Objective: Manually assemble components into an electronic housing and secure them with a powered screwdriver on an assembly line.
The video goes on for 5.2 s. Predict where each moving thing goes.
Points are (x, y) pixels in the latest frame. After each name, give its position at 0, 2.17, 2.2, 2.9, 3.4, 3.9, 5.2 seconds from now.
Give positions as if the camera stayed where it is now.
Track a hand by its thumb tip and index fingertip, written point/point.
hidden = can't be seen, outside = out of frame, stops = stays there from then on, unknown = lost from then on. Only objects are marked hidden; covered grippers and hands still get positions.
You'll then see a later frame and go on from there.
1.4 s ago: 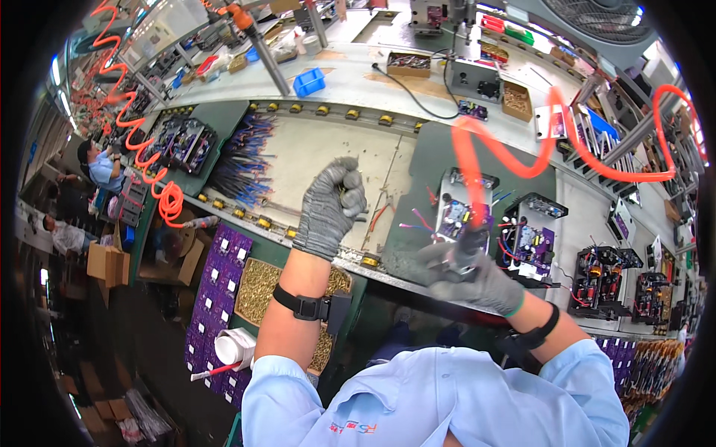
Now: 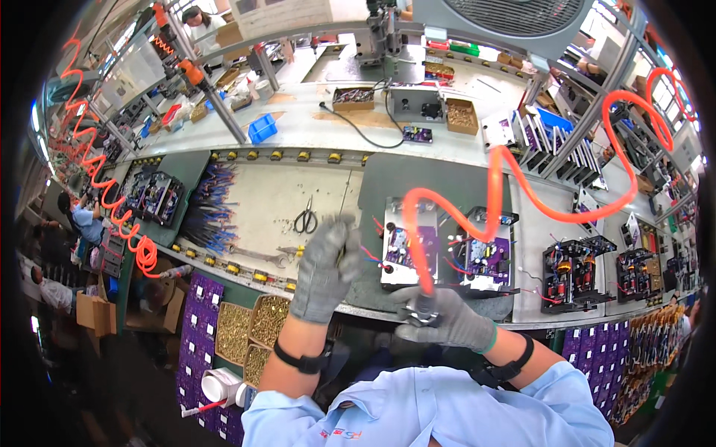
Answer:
pneumatic screwdriver with orange coiled hose: (423, 312) (533, 219) (538, 221) (543, 231) (525, 226) (524, 226) (489, 243)
left hand: (340, 225)/(352, 224) (397, 247)/(408, 266) (395, 246)/(407, 264) (407, 256)/(406, 271) (404, 259)/(403, 275) (408, 260)/(402, 260) (399, 274)/(394, 259)
right hand: (403, 336)/(396, 302) (512, 225)/(514, 198) (517, 226)/(520, 199) (527, 232)/(531, 207) (503, 231)/(506, 208) (524, 221)/(525, 205) (453, 245)/(464, 224)

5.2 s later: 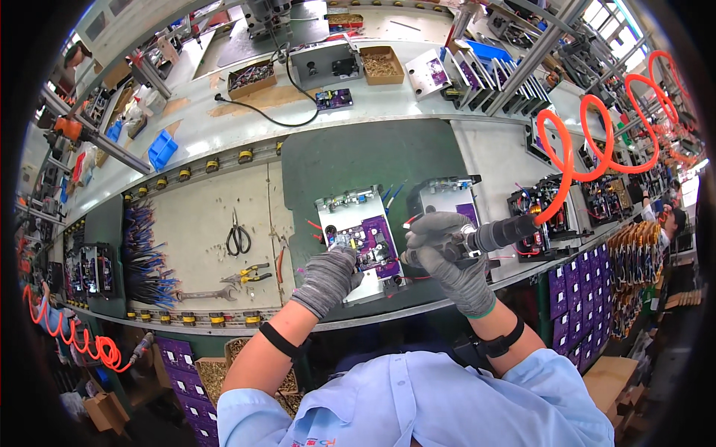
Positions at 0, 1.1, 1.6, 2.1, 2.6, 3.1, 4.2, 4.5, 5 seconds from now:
pneumatic screwdriver with orange coiled hose: (464, 242) (411, 258) (425, 209) (374, 172) (308, 130) (510, 204) (414, 129) (394, 135) (388, 73)
left hand: (359, 277)/(347, 260) (362, 277)/(349, 258) (397, 311)/(392, 305) (454, 318)/(445, 311) (420, 301)/(418, 296) (380, 304)/(388, 299) (355, 332)/(367, 323) (346, 342)/(357, 339) (364, 313)/(375, 309)
right hand: (419, 254)/(427, 223) (384, 274)/(382, 251) (384, 237)/(386, 207) (345, 210)/(345, 179) (317, 217)/(289, 165) (462, 258)/(442, 224) (394, 144)/(399, 128) (379, 150)/(386, 132) (371, 93)/(375, 77)

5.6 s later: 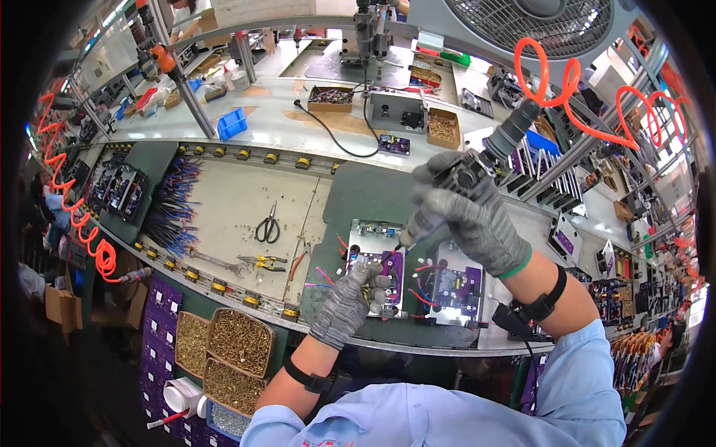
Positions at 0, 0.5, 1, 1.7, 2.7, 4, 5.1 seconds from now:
pneumatic screwdriver with orange coiled hose: (468, 179) (502, 243) (495, 287) (498, 263) (460, 242) (443, 285) (467, 288)
handful of small brass screws: (368, 293) (370, 316) hidden hidden hidden (328, 299) hidden
left hand: (367, 263)/(380, 270) (372, 287)/(386, 300) (368, 323)/(371, 338) (348, 267)/(353, 278) (352, 258)/(356, 275) (304, 269)/(337, 281) (345, 288)/(354, 302)
right hand: (436, 197)/(432, 171) (477, 257)/(474, 220) (489, 290)/(491, 265) (488, 259)/(499, 238) (434, 240)/(447, 222) (396, 294)/(402, 260) (430, 298)/(446, 263)

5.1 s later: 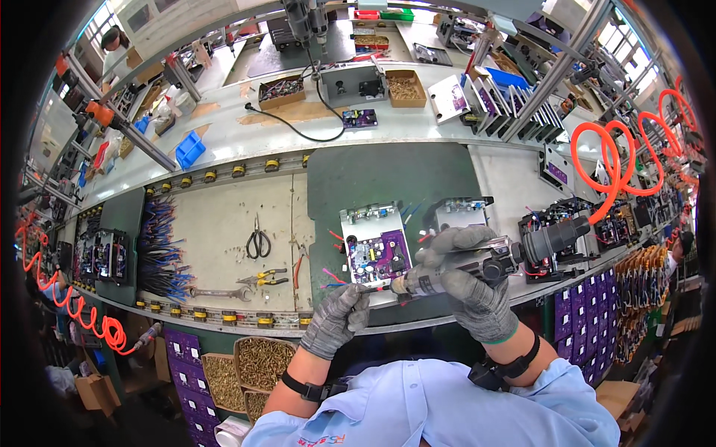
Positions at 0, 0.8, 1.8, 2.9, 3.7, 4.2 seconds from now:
pneumatic screwdriver with orange coiled hose: (487, 261) (462, 237) (408, 255) (524, 243) (531, 246) (525, 232)
left hand: (354, 286)/(367, 296) (337, 300)/(346, 299) (341, 316)/(344, 303) (364, 295)/(367, 305) (366, 266)/(382, 274) (370, 260)/(380, 269)
right hand: (451, 283)/(457, 240) (424, 251)/(429, 221) (377, 276)/(374, 256) (498, 271)/(492, 226) (475, 277)/(494, 234) (483, 251)/(491, 210)

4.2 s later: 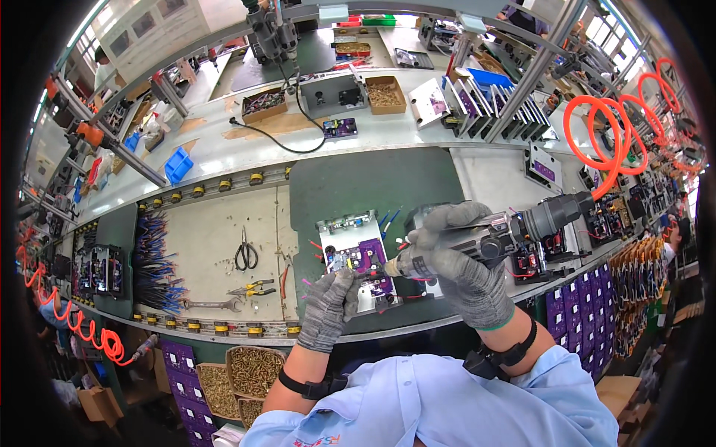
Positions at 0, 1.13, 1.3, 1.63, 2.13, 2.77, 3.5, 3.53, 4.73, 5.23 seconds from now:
pneumatic screwdriver with orange coiled hose: (487, 240) (475, 240) (479, 248) (487, 265) (490, 250) (480, 243) (466, 299) (463, 304) (513, 224) (495, 206)
left hand: (346, 270)/(357, 277) (332, 276)/(345, 284) (333, 277)/(345, 286) (334, 278)/(346, 288) (347, 281)/(357, 295) (335, 278)/(349, 288) (329, 278)/(343, 285) (332, 279)/(347, 284) (359, 284)/(369, 289) (350, 300)/(359, 301)
right hand: (441, 261)/(450, 219) (446, 256)/(456, 215) (443, 267)/(453, 224) (429, 294)/(444, 256) (454, 279)/(462, 236) (465, 242)/(462, 221) (408, 311)/(424, 291) (411, 316)/(427, 297) (492, 250)/(487, 207) (476, 215)/(475, 185)

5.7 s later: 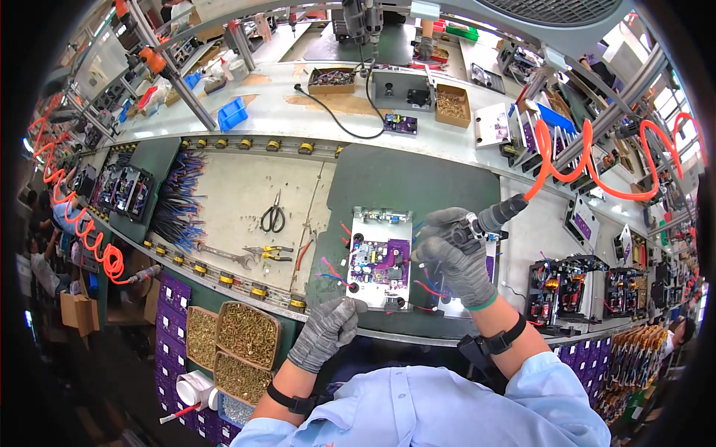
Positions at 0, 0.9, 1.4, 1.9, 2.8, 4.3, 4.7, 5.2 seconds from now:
pneumatic screwdriver with orange coiled hose: (470, 230) (419, 255) (475, 259) (572, 315) (608, 348) (600, 317) (605, 305) (581, 308)
left hand: (349, 303)/(362, 309) (347, 303)/(363, 302) (380, 307)/(388, 303) (428, 308)/(431, 315) (490, 316)/(492, 327) (476, 300)/(475, 316) (476, 283)/(454, 286) (446, 297)/(439, 273)
right hand: (431, 243)/(434, 221) (387, 269)/(390, 252) (439, 272)/(445, 239) (558, 323)/(565, 282) (591, 357)/(606, 332) (581, 327)/(593, 300) (594, 304)/(600, 283) (555, 304)/(564, 286)

